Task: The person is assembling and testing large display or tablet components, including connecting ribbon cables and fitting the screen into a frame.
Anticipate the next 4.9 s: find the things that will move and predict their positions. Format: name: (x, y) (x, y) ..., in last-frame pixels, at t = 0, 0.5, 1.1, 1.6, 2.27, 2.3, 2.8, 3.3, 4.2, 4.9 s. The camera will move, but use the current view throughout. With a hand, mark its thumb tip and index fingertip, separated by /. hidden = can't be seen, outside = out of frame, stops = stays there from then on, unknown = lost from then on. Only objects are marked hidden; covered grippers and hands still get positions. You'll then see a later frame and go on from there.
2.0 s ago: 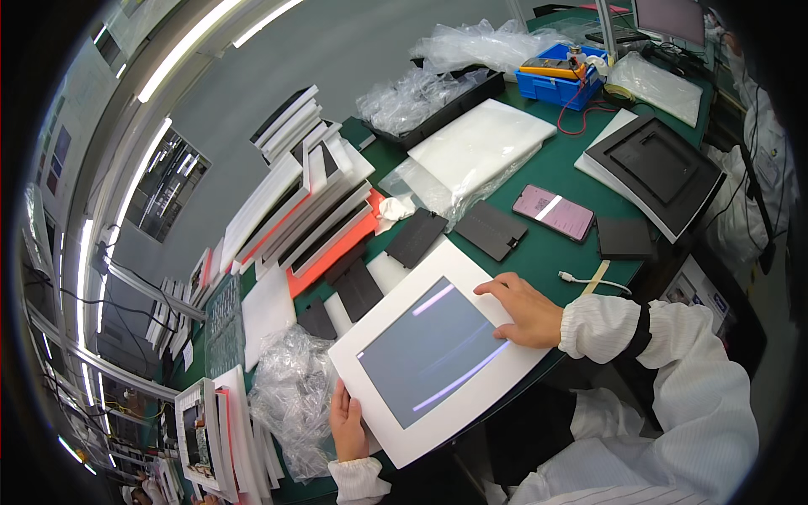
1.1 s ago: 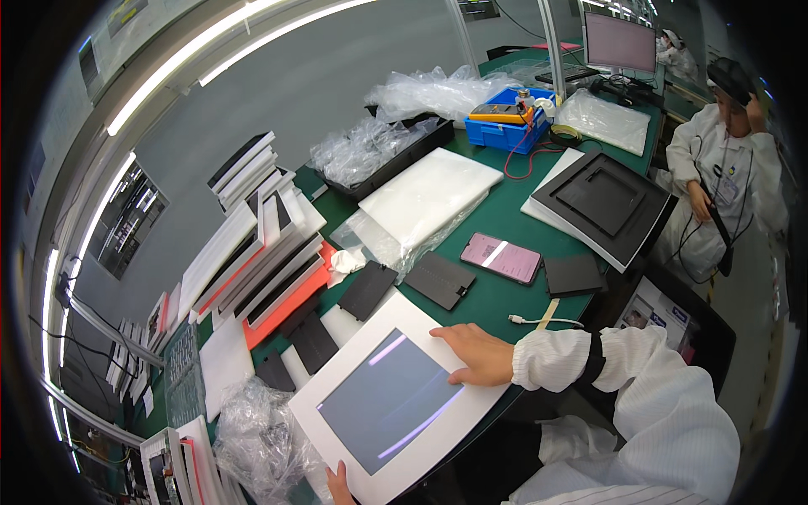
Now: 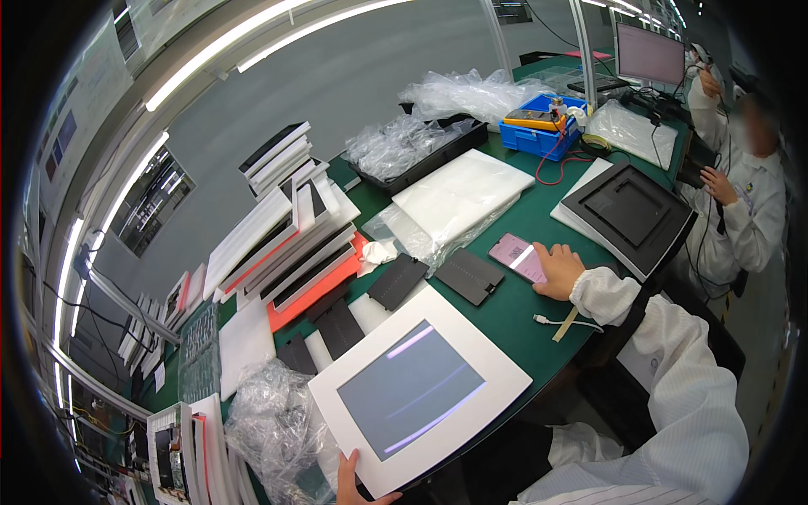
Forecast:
white-framed display with grey screen: (409, 389) (542, 327) stops
smartphone with pink screen: (524, 261) (433, 260) (433, 260) (433, 260) (433, 260) (433, 260) (433, 260) (433, 260) (477, 270) (491, 262)
flat dark grey battery pack: (470, 276) (482, 279) (449, 322) (430, 302) (409, 307) (409, 307) (409, 305) (422, 304) (458, 314) (664, 295)
white charging cable: (568, 323) hidden hidden (497, 322) (450, 324) (450, 325) (450, 324) (543, 341) (709, 356) (709, 356)
right hand: (538, 289)/(539, 247) (484, 304)/(494, 260) (499, 314)/(460, 301) (494, 326)/(501, 323) (451, 324)/(460, 322) (451, 325)/(460, 322) (452, 323)/(459, 324) (461, 319)/(467, 314) (501, 301)/(491, 256) (505, 287)/(508, 244)

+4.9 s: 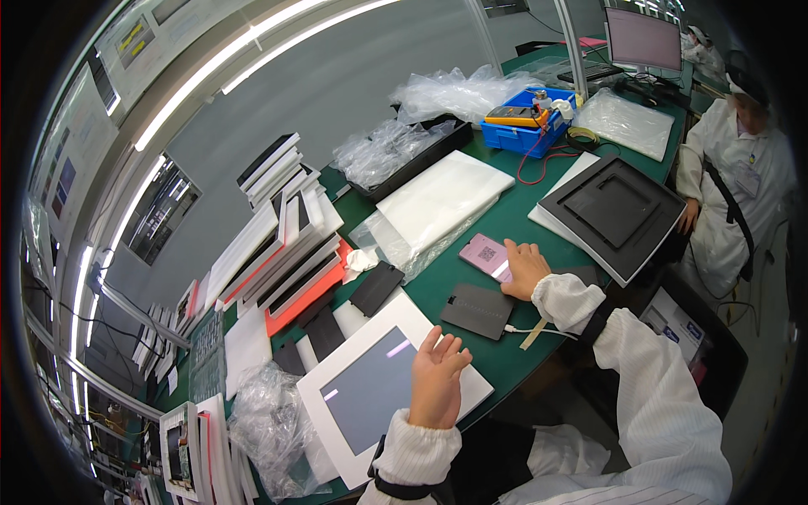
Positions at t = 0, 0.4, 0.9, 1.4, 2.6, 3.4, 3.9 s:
smartphone with pink screen: (494, 261) (699, 253) stops
crumpled clear plastic wrap: (275, 425) (275, 425) (275, 425) (385, 304) (363, 268) (373, 290) (373, 290)
left hand: (470, 357)/(436, 337) (378, 410)/(348, 375) (396, 365)/(387, 342) (404, 341)/(399, 334) (342, 302)/(342, 298) (377, 316)/(363, 301) (389, 313)/(380, 298)
right hand: (508, 286)/(510, 243) (602, 268)/(603, 237) (673, 348)/(683, 330) (674, 354)/(679, 334) (672, 353)/(680, 340) (661, 356)/(664, 340) (656, 354)/(660, 337)

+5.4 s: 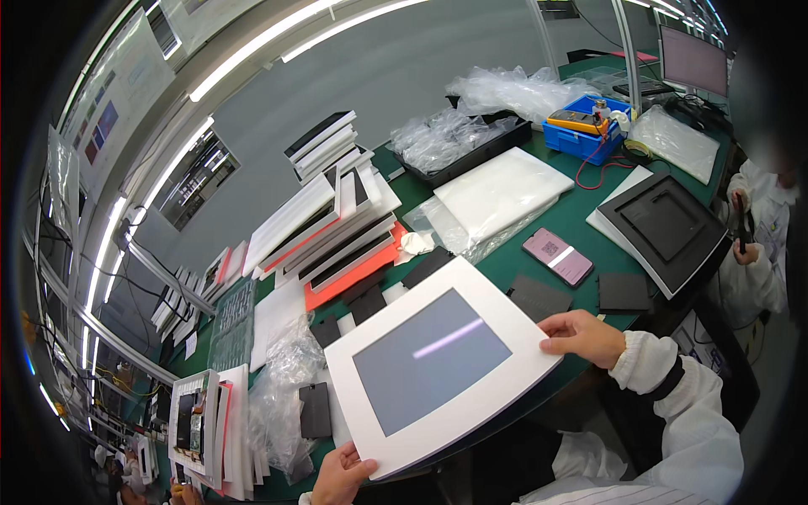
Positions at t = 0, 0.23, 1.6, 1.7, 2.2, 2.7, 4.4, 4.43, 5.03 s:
white-framed display with grey screen: (429, 361) (444, 296) (414, 383) (414, 375) stops
clear protective film sheet: hidden hidden (509, 192) (504, 190) (446, 174) (450, 209) (523, 300) (526, 300) (491, 356)
left hand: (375, 461)/(370, 439) (380, 416)/(379, 394) (358, 453)/(350, 435) (359, 453)/(357, 436) (355, 450)/(351, 434) (447, 313)/(378, 271) (519, 344)/(468, 288) (526, 343)/(481, 286) (446, 361)/(436, 351)
right hand: (541, 344)/(532, 337) (564, 255)/(549, 258) (521, 242)/(512, 214) (500, 247)/(484, 221) (474, 166)/(470, 165) (498, 99)/(471, 116) (576, 253)/(549, 248) (576, 260)/(549, 256) (700, 266)/(696, 242)

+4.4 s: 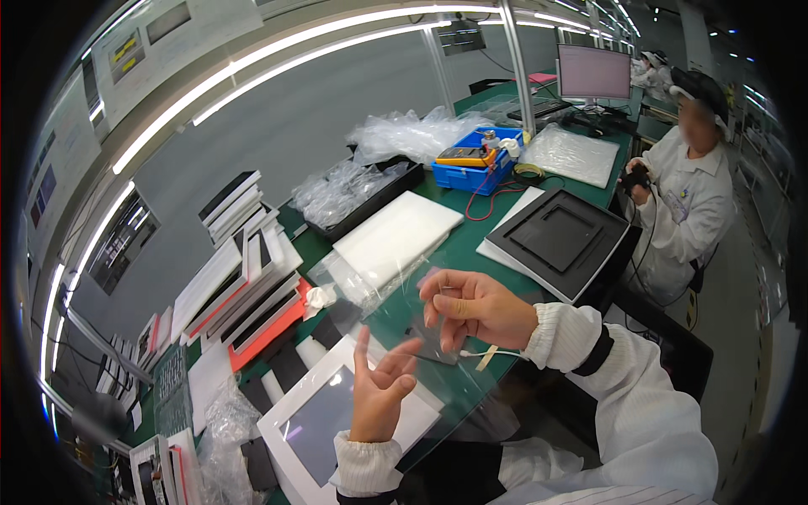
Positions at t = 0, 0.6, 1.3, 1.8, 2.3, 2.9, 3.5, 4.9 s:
white-framed display with blue screen and black back: (558, 239) (559, 234) (563, 136) (567, 229) (561, 220) stops
clear protective film sheet: (407, 338) (384, 391) (384, 401) (387, 411) (478, 378) (558, 234) (558, 226) (565, 212)
left hand: (415, 375)/(375, 330) (347, 400)/(339, 393) (355, 420)/(350, 413) (362, 426)/(358, 422) (465, 431)/(470, 400) (454, 396)/(433, 364) (414, 431)/(382, 396) (411, 434)/(380, 404)
right hand: (442, 297)/(420, 297) (607, 264)/(596, 244) (618, 153)/(624, 143) (614, 226)/(607, 231) (538, 289)/(507, 313) (587, 195)/(580, 196) (592, 191)/(587, 191) (590, 166)/(582, 163)

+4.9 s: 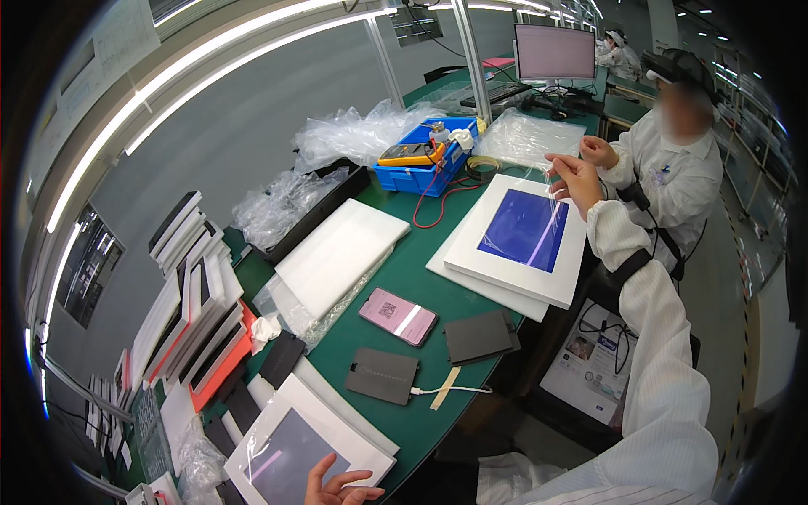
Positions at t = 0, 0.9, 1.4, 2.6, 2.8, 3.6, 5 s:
clear protective film sheet: (528, 215) (523, 222) (524, 226) (526, 198) (513, 206) (519, 224) (526, 230)
left hand: (366, 489)/(332, 455) (364, 488)/(335, 456) (366, 487)/(336, 456) (369, 491)/(342, 460) (368, 491)/(342, 460) (371, 490)/(347, 459) (373, 499)/(353, 469)
right hand: (555, 160)/(546, 156) (559, 176)/(550, 174) (559, 178)/(551, 176) (561, 145)/(551, 139) (549, 156)/(539, 152) (564, 175)/(555, 173) (570, 212)/(576, 191)

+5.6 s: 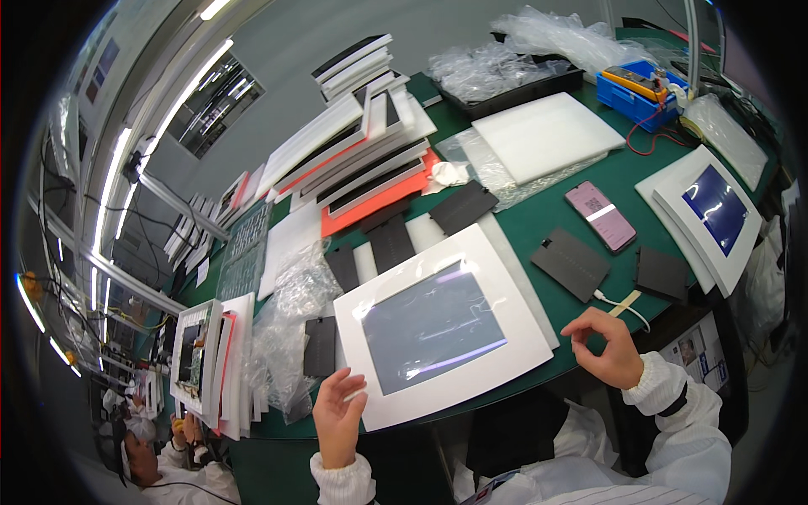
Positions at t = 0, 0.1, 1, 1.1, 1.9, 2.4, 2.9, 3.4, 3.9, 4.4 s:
clear protective film sheet: (427, 321) (427, 321) (427, 322) (430, 317) (426, 304) (421, 167) (525, 150) (541, 141) stops
left hand: (364, 395)/(349, 371) (357, 387)/(340, 366) (369, 365)/(355, 352) (375, 371)/(357, 353) (377, 386)/(361, 369) (370, 386)/(360, 364) (365, 383)/(355, 361) (357, 362)/(353, 353) (359, 352)/(370, 364) (348, 352)/(354, 345)
right hand: (579, 346)/(569, 333) (560, 341)/(551, 324) (508, 299)/(512, 279) (499, 290)/(499, 270) (445, 234)/(440, 228) (491, 99)/(488, 92) (564, 169)/(559, 165) (518, 304)/(520, 282) (520, 292)/(530, 281) (508, 290)/(527, 286)

